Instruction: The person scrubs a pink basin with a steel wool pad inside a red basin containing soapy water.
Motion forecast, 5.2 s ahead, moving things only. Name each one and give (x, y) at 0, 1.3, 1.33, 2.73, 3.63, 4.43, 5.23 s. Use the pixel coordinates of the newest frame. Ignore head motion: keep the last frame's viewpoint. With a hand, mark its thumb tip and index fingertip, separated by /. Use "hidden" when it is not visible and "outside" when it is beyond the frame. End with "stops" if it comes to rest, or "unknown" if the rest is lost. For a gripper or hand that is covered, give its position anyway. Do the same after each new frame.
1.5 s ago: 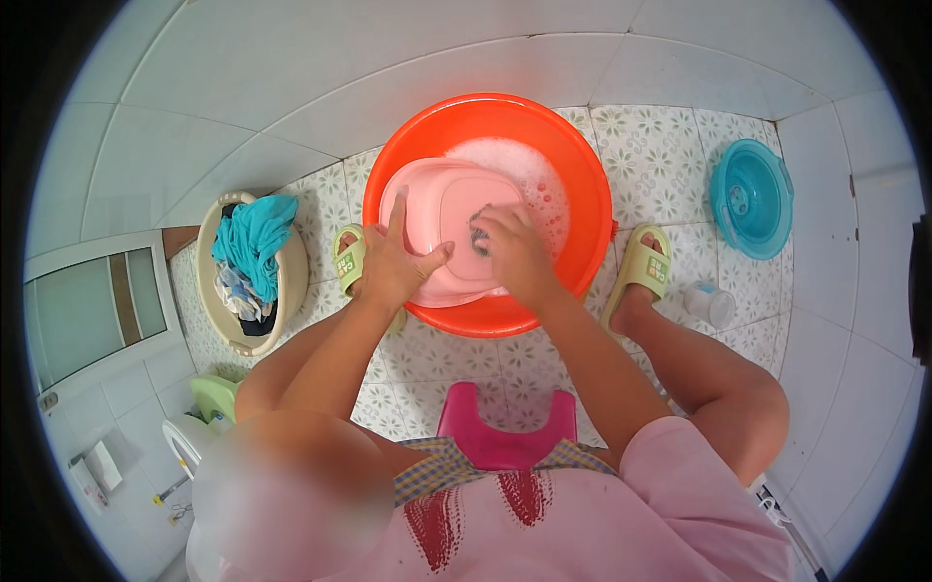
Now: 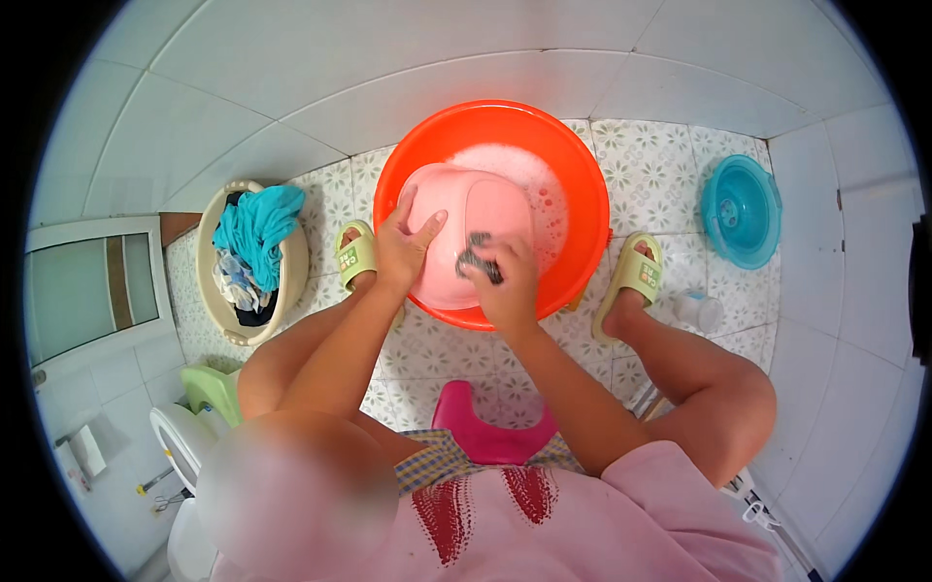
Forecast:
pink plastic basin: (462, 233) (467, 229) (467, 230) (469, 209) (448, 199) (443, 220) (447, 220)
steel wool pad: (478, 259) (495, 191) (494, 202) (531, 214) (537, 195) (445, 238) (473, 199)
left hand: (443, 216)/(409, 185) (458, 214)/(430, 182) (458, 214)/(430, 182) (450, 233)/(449, 216) (397, 174)/(389, 177) (394, 186)/(379, 204) (404, 187)/(389, 207)
right hand: (469, 263)/(483, 252) (483, 199)/(501, 193) (481, 213)/(500, 207) (525, 210)/(533, 205) (523, 211)/(520, 190) (450, 227)/(458, 198) (475, 220)/(474, 198)

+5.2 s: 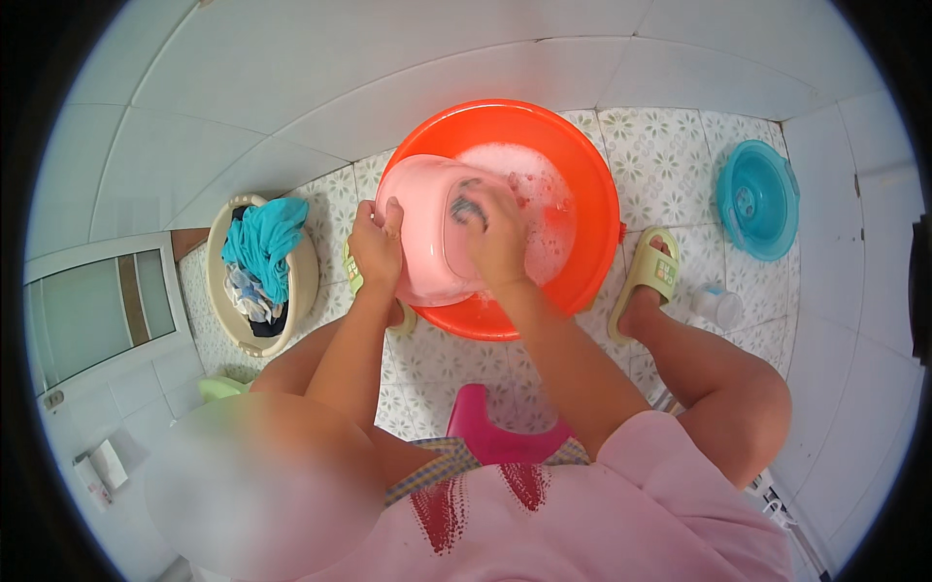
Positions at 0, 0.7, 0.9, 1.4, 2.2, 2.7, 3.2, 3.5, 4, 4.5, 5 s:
steel wool pad: (467, 205) (470, 279) (474, 232) (440, 269) (446, 270) (446, 273) (452, 282) (446, 250) (474, 274) (496, 282) (484, 275)
left hand: (397, 198)/(384, 219) (430, 210)/(399, 229) (443, 213)/(402, 228) (426, 197)/(398, 224) (430, 200)/(396, 225) (429, 198)/(397, 222) (441, 194)/(403, 221) (428, 192)/(396, 222) (412, 192)/(389, 222) stops
right hand: (471, 227)/(469, 205) (465, 283)/(477, 272) (469, 239)/(481, 231) (453, 276)/(449, 264) (454, 269)/(454, 256) (451, 278)/(451, 269) (446, 279)/(451, 269) (452, 254)/(456, 243) (468, 278)/(477, 269) (487, 288)/(495, 275) (485, 283)/(486, 267)

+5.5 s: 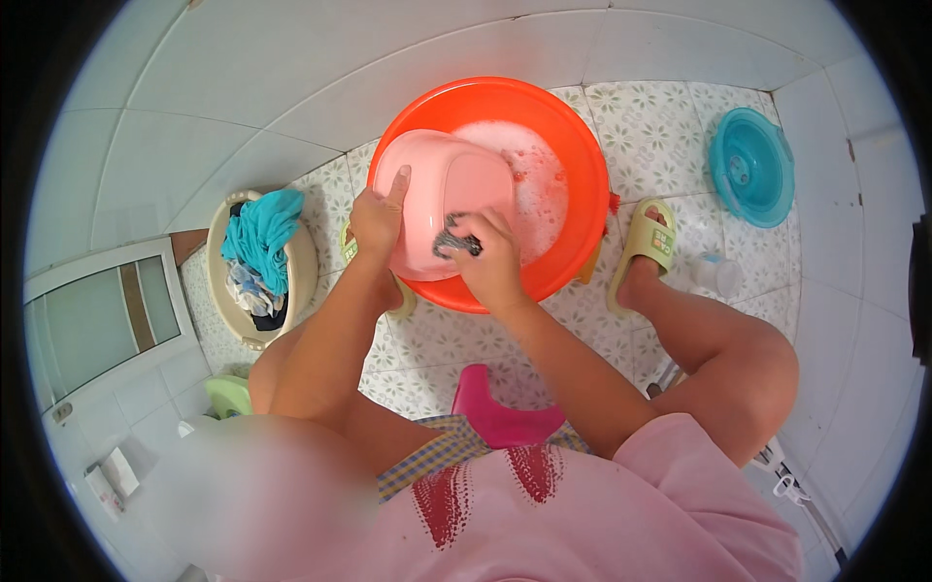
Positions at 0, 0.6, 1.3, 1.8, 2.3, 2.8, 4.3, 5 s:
pink plastic basin: (444, 202) (443, 198) (440, 195) (442, 211) (431, 222) (435, 218) (440, 205) (443, 208)
steel wool pad: (456, 239) (471, 180) (476, 166) (519, 191) (469, 157) (455, 176) (460, 217) (473, 169)
left hand: (406, 170)/(387, 201) (419, 175)/(399, 204) (409, 186)/(401, 213) (380, 204)/(389, 203) (388, 182)/(389, 183) (367, 183)/(387, 190) (377, 173)/(395, 194) (380, 173)/(396, 196)
right hand: (458, 248)/(467, 234) (456, 194)/(477, 190) (466, 172)/(484, 173) (521, 187)/(530, 181) (469, 151)/(472, 138) (447, 180)/(448, 165) (451, 209)/(472, 202) (457, 182)/(478, 174)

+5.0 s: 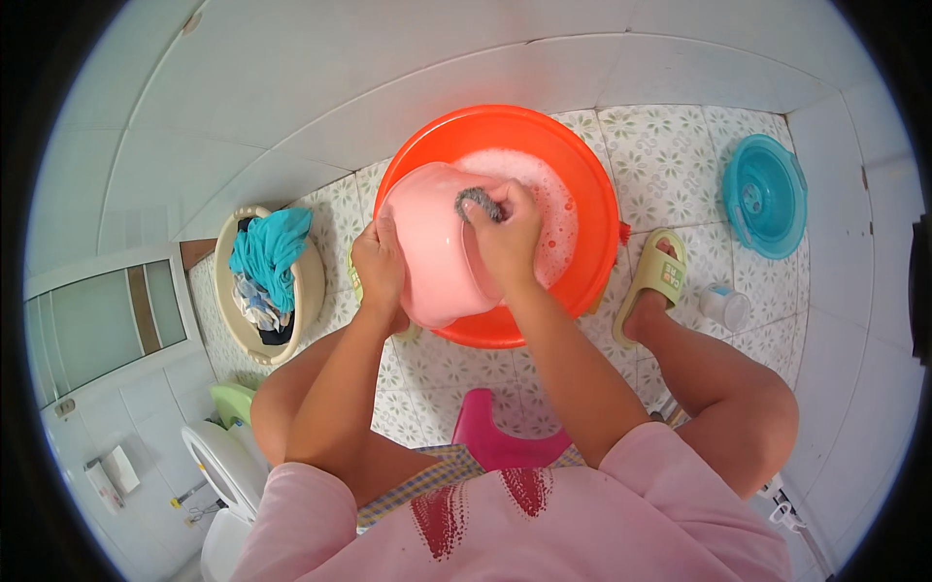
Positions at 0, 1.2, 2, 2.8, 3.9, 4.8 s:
pink plastic basin: (449, 243) (451, 243) (458, 236) (468, 271) (456, 276) (481, 296)
steel wool pad: (479, 205) (482, 220) (520, 168) (444, 198) (469, 229) (487, 221)
left hand: (384, 207)/(402, 229) (385, 209)/(404, 232) (406, 198)/(436, 205) (431, 317)/(473, 201) (462, 308)/(446, 175) (472, 329)/(471, 182)
right hand: (463, 218)/(484, 211) (468, 222)/(487, 227) (504, 183)/(504, 165) (449, 222)/(441, 173) (457, 241)/(441, 193) (450, 228)/(445, 210)

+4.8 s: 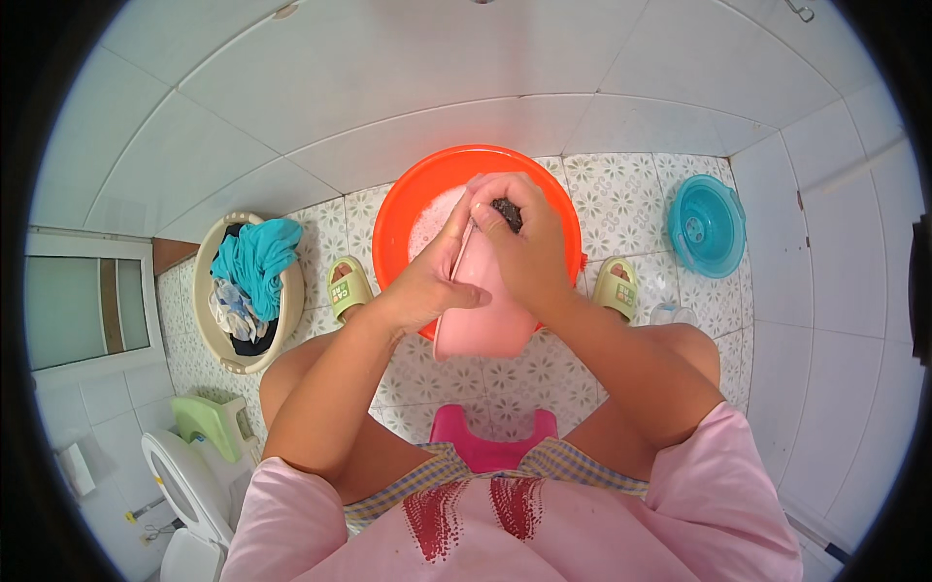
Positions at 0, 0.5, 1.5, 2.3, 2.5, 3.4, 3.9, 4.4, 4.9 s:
pink plastic basin: (489, 276) (459, 244) (485, 221) (468, 238) (488, 241) (467, 234) (453, 221) (457, 223) (471, 232)
steel wool pad: (504, 215) (524, 190) (521, 255) (453, 232) (493, 164) (460, 213) (448, 239) (501, 186) (453, 218)
left hand: (483, 301)/(485, 193) (460, 249)/(463, 229) (470, 275)/(472, 248) (441, 278)/(476, 191) (450, 288)/(490, 187) (429, 274)/(460, 185) (417, 266)/(444, 181) (401, 263)/(436, 188) (423, 278)/(461, 208)
right hand: (476, 219)/(475, 205) (513, 198)/(516, 182) (499, 255)/(510, 235) (463, 232)/(460, 198) (487, 182)/(484, 152) (463, 235)/(454, 206) (465, 236)/(460, 200) (488, 225)/(480, 174) (456, 241)/(450, 195)

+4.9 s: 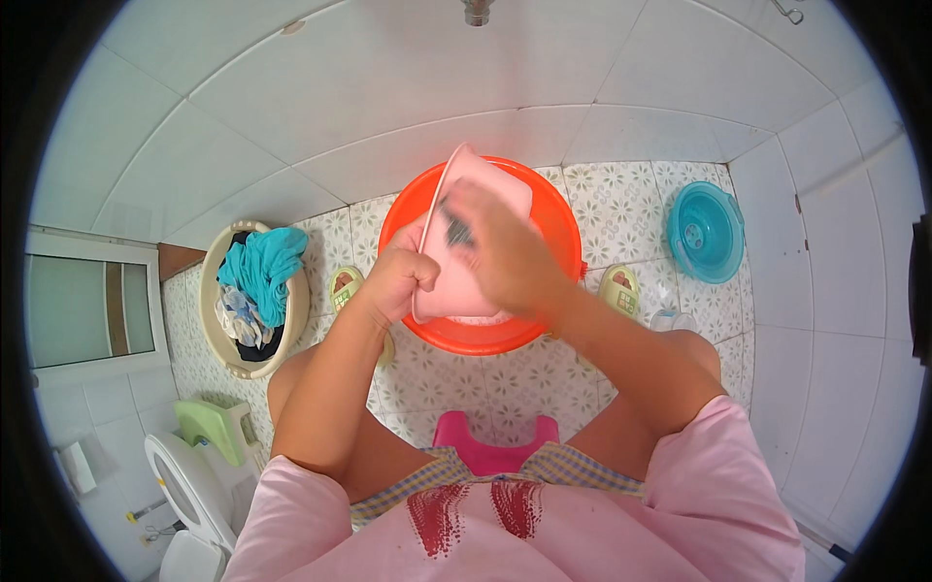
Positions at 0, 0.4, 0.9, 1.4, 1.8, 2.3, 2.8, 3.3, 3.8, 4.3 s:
pink plastic basin: (475, 240) (483, 243) (490, 234) (487, 255) (483, 256) (483, 253) (469, 235) (472, 235) (463, 237) (473, 265)
steel wool pad: (457, 227) (459, 236) (457, 240) (454, 233) (481, 206) (479, 216) (447, 236) (453, 225) (500, 190) (502, 188)
left hand: (429, 284)/(465, 217) (442, 289)/(475, 224) (443, 288)/(476, 226) (448, 286)/(467, 222) (449, 287)/(477, 212) (447, 282)/(476, 211) (442, 274)/(470, 209) (428, 278)/(457, 212) (423, 275)/(446, 206) (435, 281)/(465, 215)
right hand: (460, 249)/(454, 205) (467, 244)/(461, 204) (462, 245)/(459, 208) (453, 256)/(450, 225) (472, 224)/(479, 195) (483, 214)/(478, 198) (467, 245)/(460, 215) (469, 234)/(458, 205) (490, 216)/(484, 185) (496, 194)/(489, 174)

